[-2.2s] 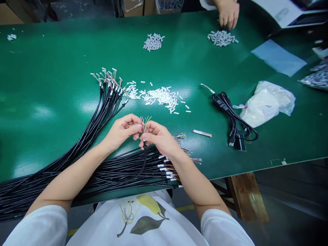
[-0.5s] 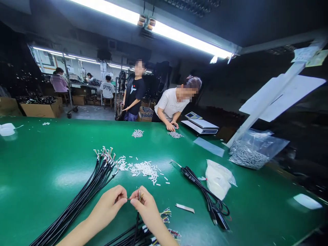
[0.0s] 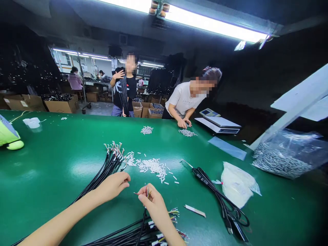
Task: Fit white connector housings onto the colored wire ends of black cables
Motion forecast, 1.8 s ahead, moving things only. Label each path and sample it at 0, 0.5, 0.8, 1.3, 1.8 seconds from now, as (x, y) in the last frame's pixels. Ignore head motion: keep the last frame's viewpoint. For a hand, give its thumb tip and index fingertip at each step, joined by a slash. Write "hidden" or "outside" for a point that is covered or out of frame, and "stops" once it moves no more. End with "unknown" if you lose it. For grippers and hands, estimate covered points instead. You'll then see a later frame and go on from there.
black cable with colored wire ends: (144, 219) (149, 214) (149, 209) (149, 207) (148, 212)
small white connector housing: hidden hidden hidden (136, 170) (137, 187)
left hand: (127, 185)/(129, 186) (124, 175)/(126, 173) (131, 167)/(131, 166) (136, 171)/(137, 173) (138, 187)/(137, 187)
right hand: (139, 197)/(139, 198) (148, 190)/(147, 191) (147, 190)/(146, 193) (148, 188)/(146, 188) (148, 190)/(147, 193)

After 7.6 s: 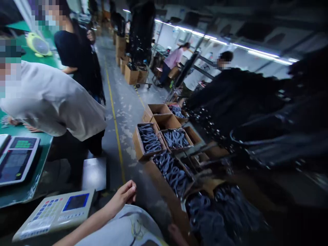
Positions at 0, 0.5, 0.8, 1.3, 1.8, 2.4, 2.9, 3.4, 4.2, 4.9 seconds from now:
long taped bundle of black cables: hidden hidden hidden (90, 39) (98, 48) (81, 24) (73, 30) (61, 45) (60, 50) (67, 49)
left hand: (137, 188)/(134, 193) (140, 110)/(138, 118) (125, 86)/(126, 94) (108, 63)/(108, 69) (104, 57)/(102, 61) (100, 50)/(98, 52) (85, 44)/(86, 47) (66, 49)/(68, 52) (65, 54)/(67, 55) (72, 55)/(72, 54)

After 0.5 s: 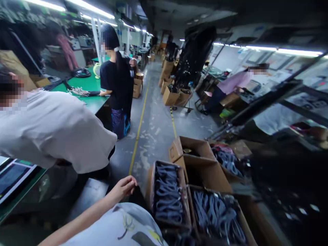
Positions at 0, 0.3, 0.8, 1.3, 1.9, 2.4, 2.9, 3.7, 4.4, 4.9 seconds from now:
long taped bundle of black cables: hidden hidden (131, 64) (137, 71) (129, 52) (123, 57) (111, 69) (110, 73) (115, 72) (106, 71)
left hand: (137, 180)/(136, 186) (137, 125)/(137, 134) (137, 87)/(137, 93) (141, 79)/(139, 83) (141, 72)/(140, 74) (130, 68)/(130, 70) (115, 72)/(115, 74) (113, 75)/(114, 76) (118, 77)/(118, 75) (109, 72)/(110, 72)

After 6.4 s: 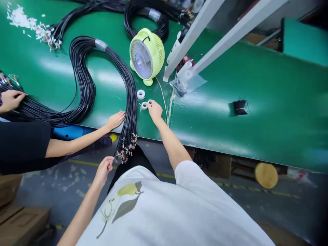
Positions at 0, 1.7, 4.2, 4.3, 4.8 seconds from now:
left hand: (111, 162)/(113, 160) (118, 158)/(119, 157) (93, 169)/(93, 165) (97, 170)/(96, 166) (91, 187)/(91, 181)
right hand: (148, 105)/(149, 107) (146, 118)/(147, 123) (177, 111)/(181, 110) (184, 113)/(187, 113) (184, 130)/(185, 131)

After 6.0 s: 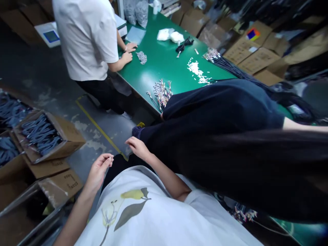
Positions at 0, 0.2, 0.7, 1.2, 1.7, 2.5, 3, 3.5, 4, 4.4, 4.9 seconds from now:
small white connector housing: (111, 158) (119, 135) (132, 104) hidden hidden hidden (170, 86) hidden hidden hidden hidden
long taped bundle of black cables: (248, 107) (248, 107) (248, 107) (248, 107) (241, 111) (236, 113) (246, 105) (252, 103) stops
coiled black cable with white connector: (183, 46) (183, 46) (183, 46) (183, 46) (183, 46) (183, 46) (183, 46) (183, 46) (183, 46) (186, 44) (194, 76)
left hand: (113, 159)/(112, 157) (120, 135)/(120, 137) (133, 104)/(132, 105) (152, 99)/(153, 98) (158, 99)/(159, 100) (166, 91)/(168, 91) (169, 86)/(170, 87) (175, 69)/(176, 70) (173, 65)/(174, 67) (176, 67)/(176, 67) (174, 65)/(175, 66)
right hand: (131, 144)/(126, 145) (152, 125)/(150, 121) (147, 119)/(144, 118) (158, 98)/(159, 96) (179, 111)/(176, 114) (178, 99)/(185, 98) (170, 96)/(175, 93) (188, 84)/(187, 84) (191, 47)/(189, 46) (186, 43)/(188, 43) (191, 75)/(193, 75)

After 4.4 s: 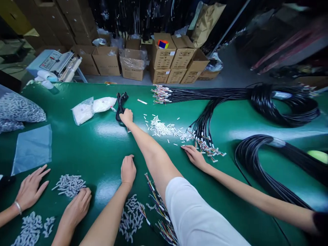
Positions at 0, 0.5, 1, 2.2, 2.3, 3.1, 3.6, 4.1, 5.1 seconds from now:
small white connector housing: hidden hidden hidden (194, 203) (191, 195) (191, 201) stops
coiled black cable with white connector: (121, 107) (185, 177) hidden (236, 213) stops
black cable with colored wire ends: hidden hidden hidden hidden hidden hidden (198, 210) (205, 206) (206, 216)
left hand: (136, 157)/(134, 153) (131, 159)/(133, 156) (131, 162)/(133, 161) (200, 206)/(192, 197) (195, 198)/(190, 192) (200, 208)/(197, 203) (200, 206)/(195, 206) (205, 209)/(200, 206) (204, 207)/(198, 205)
right hand: (122, 115)/(124, 112) (183, 194)/(182, 182) unknown

